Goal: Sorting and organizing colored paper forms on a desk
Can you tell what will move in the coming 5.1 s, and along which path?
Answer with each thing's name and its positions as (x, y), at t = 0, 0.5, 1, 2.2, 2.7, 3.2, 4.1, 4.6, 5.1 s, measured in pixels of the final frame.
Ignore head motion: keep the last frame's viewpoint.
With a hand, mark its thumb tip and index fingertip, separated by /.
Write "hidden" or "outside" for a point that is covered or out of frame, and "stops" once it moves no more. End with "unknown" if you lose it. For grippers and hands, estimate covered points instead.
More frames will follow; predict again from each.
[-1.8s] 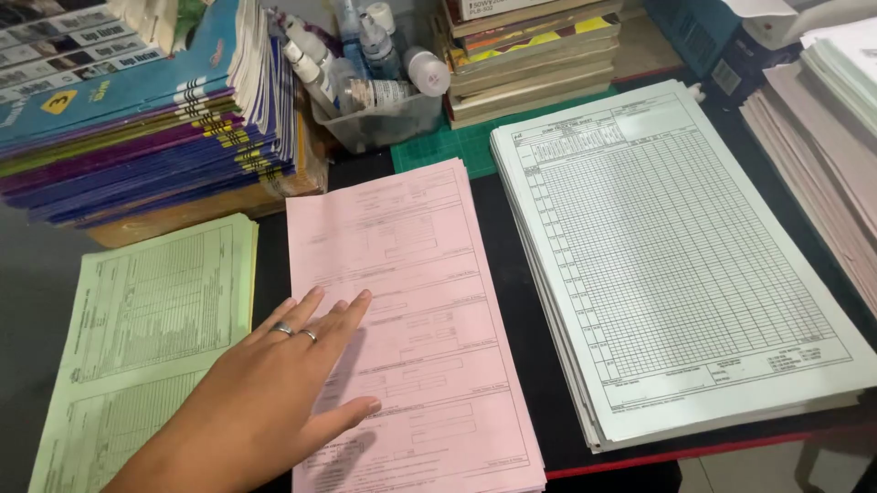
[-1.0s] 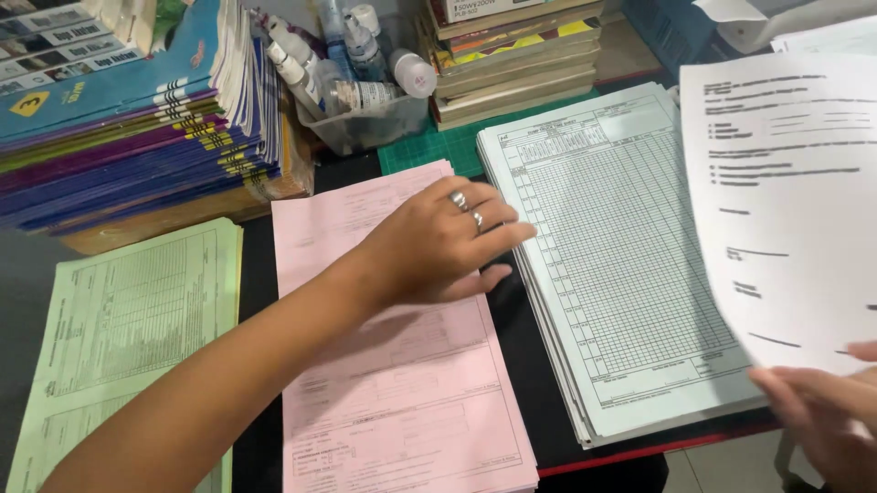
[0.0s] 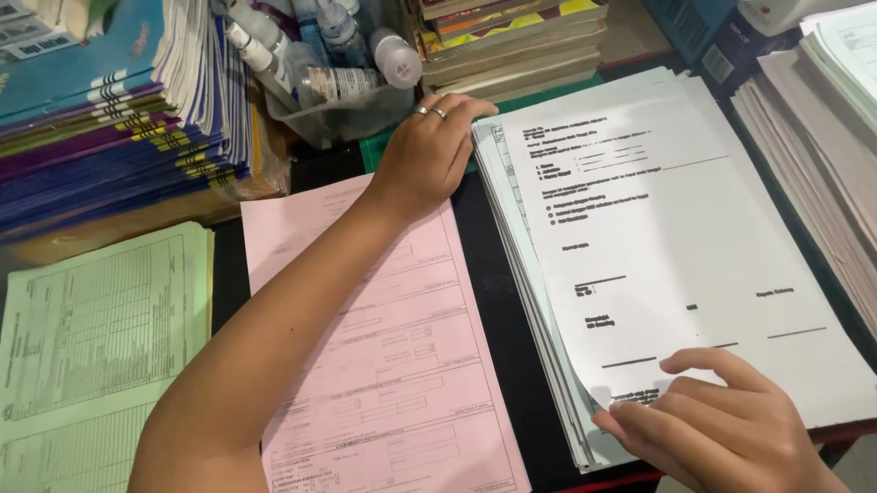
white form with bold black text: (671, 253) (654, 259) (637, 257) (639, 261) (662, 283) (662, 283) (662, 283) (662, 283) hidden
pale blue grid form: (852, 58) (852, 58) (852, 58) (852, 58) (852, 58) (852, 58) outside outside (765, 281)
left hand: (469, 131)/(493, 113) (470, 132)/(489, 114) (502, 160)/(500, 114) (507, 222)/(494, 101) (505, 229)/(504, 107) (583, 285)/(658, 137) (693, 370)/(798, 255) (552, 260)/(625, 64) (506, 248)/(550, 58)
right hand: (601, 420)/(628, 413) (610, 464)/(644, 421) (728, 461)/(756, 303) (730, 444)/(770, 293) unknown

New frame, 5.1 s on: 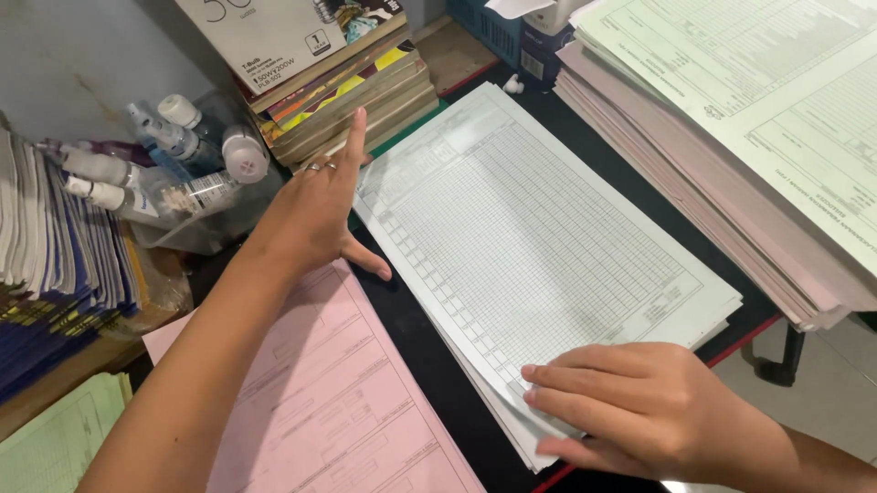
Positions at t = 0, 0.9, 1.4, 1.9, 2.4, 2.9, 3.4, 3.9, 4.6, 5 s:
pale blue grid form: (534, 253) (531, 279) stops
green printed form: (767, 96) (767, 96) (762, 99) (309, 362) outside outside outside outside outside outside
left hand: (391, 281)/(354, 110) (384, 279)/(356, 119) (437, 364)/(410, 189) (279, 396)/(315, 344) outside outside outside outside outside outside
right hand: (542, 435)/(542, 395) (644, 447)/(660, 305) (802, 250)/(795, 209) outside outside outside outside (108, 461)/(126, 449) outside outside

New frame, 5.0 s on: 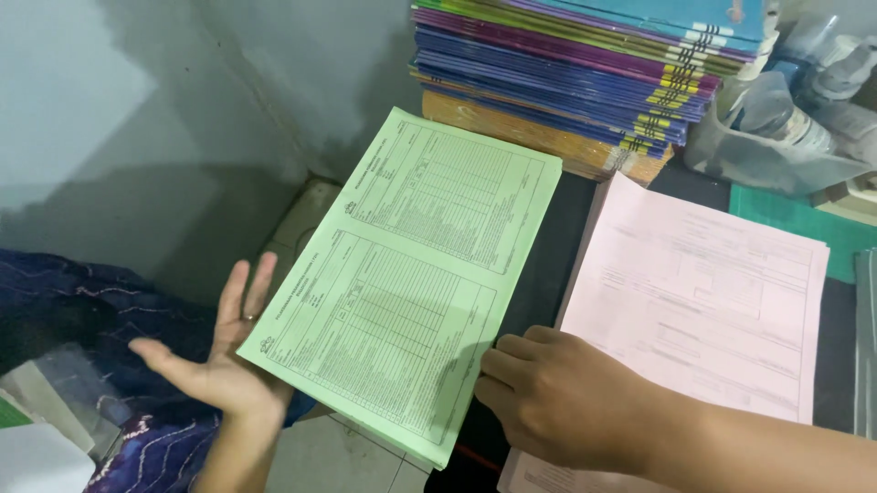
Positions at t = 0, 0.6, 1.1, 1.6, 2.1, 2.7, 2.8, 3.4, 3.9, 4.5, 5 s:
left hand: (160, 329)/(262, 256) (157, 383)/(240, 318) (226, 332)/(257, 298) (232, 336)/(270, 295) (232, 334)/(271, 296) (259, 356)/(265, 301) (345, 362)/(345, 310) outside/(619, 353) (636, 242)/(641, 180) (657, 244)/(652, 188) outside
right hand: (502, 391)/(519, 409) (514, 396)/(520, 413) (512, 354)/(512, 333) (500, 396)/(531, 399) (560, 212)/(567, 213) (731, 286)/(720, 245) (801, 325)/(793, 287) outside outside outside outside

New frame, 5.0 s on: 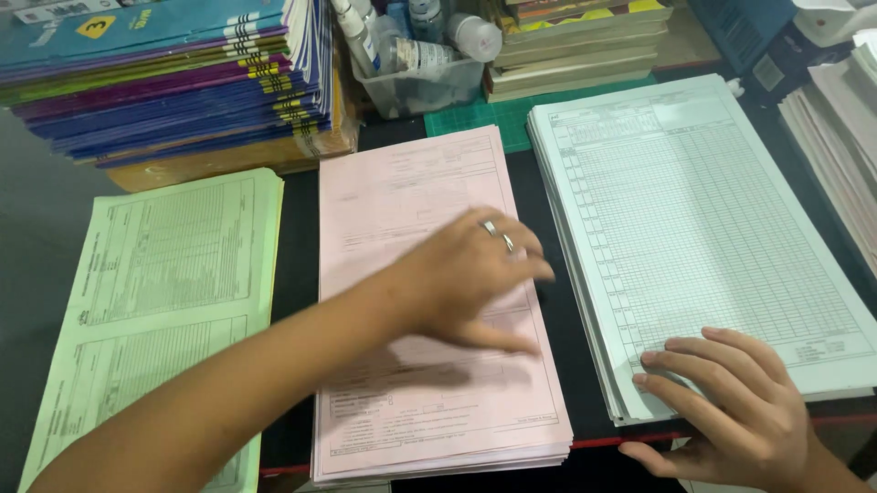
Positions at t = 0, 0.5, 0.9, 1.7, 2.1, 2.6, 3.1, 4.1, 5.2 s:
left hand: (531, 332)/(540, 266) (546, 476)/(558, 431) (562, 459)/(560, 431) (516, 195)/(507, 142) (520, 194)/(509, 145) (503, 174)/(502, 107) (352, 263)/(350, 195) (338, 272)/(333, 233) (345, 274)/(329, 219)
right hand: (617, 448)/(641, 381) (621, 446)/(645, 380) (622, 445)/(645, 378) (632, 453)/(656, 383) (627, 440)/(652, 375) (628, 447)/(651, 376) (625, 451)/(648, 380) (620, 450)/(643, 369) (529, 289)/(517, 254)

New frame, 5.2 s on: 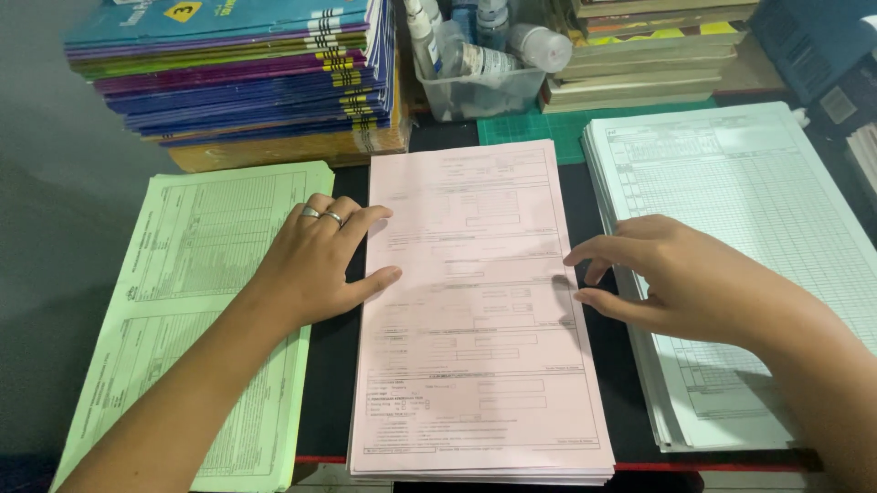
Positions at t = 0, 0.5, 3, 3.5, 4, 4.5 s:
left hand: (394, 273)/(382, 217) (396, 280)/(389, 220) (537, 235)/(543, 181) (534, 242)/(541, 192) (622, 214)/(635, 141) (605, 201)/(645, 94)

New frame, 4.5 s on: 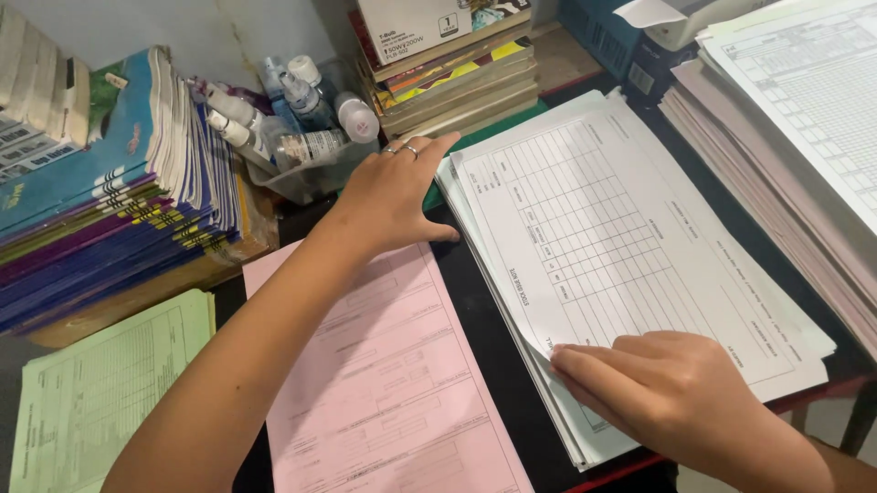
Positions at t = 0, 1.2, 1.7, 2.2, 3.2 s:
white table form with logo: (630, 253) (608, 264) (607, 261) (572, 273) (572, 273)
left hand: (457, 239)/(453, 133) (453, 234)/(490, 123) (421, 251)/(453, 155) (241, 347)/(238, 308) (254, 350)/(259, 320)
right hand: (565, 376)/(569, 358) (690, 426)/(715, 301) (700, 429)/(720, 303) unknown

